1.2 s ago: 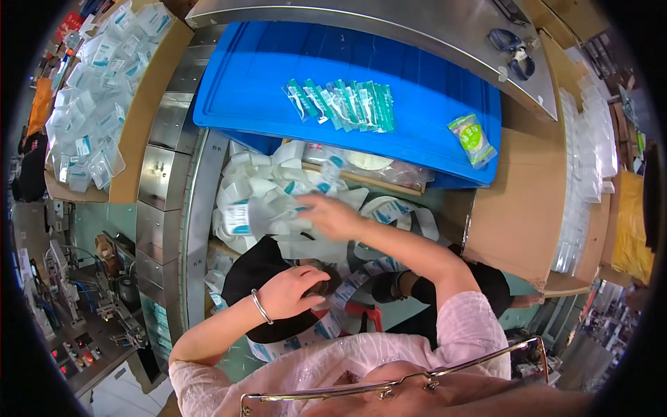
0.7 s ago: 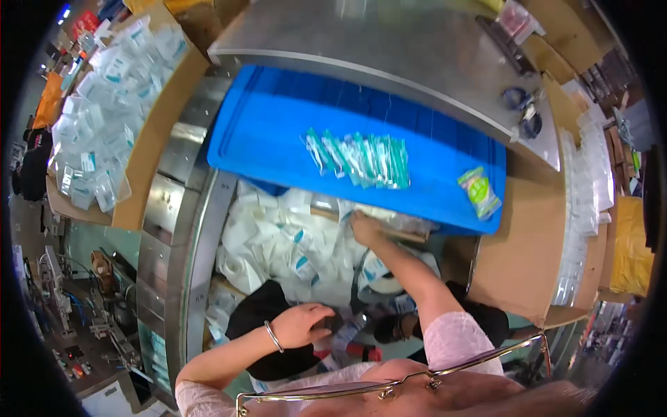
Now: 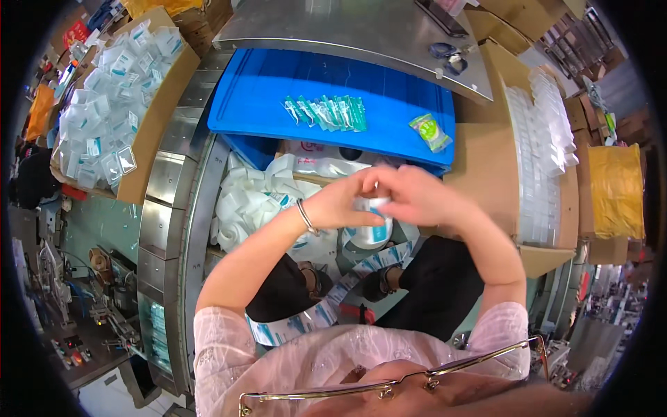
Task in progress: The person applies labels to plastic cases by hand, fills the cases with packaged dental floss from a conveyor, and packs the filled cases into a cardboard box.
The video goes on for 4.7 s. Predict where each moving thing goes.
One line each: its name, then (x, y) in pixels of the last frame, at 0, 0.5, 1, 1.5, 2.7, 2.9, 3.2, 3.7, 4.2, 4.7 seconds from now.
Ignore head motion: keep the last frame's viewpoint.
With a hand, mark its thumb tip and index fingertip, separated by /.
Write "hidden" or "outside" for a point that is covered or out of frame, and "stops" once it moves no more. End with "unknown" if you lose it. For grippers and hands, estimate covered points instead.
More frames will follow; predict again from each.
long white and teal label strip: (372, 219) (413, 253) (261, 170) (227, 274) (236, 207) (309, 285) (279, 306) (242, 283) (307, 183) (359, 149)
left hand: (375, 220)/(383, 179) (335, 304)/(373, 263) (78, 196)/(91, 133) (186, 284)/(212, 225) (142, 279)/(149, 244) (226, 316)/(233, 290) (245, 298)/(236, 298) (235, 281)/(212, 260) (252, 136)/(245, 118) (371, 89)/(358, 80)
right hand: (387, 210)/(372, 192) (478, 188)/(458, 158) (492, 180)/(492, 179) (252, 243)/(231, 210) (489, 218)/(483, 208) (443, 233)/(436, 223) (300, 313)/(278, 294) (293, 310)/(282, 275) (348, 210)/(342, 195) (440, 109)/(442, 98)

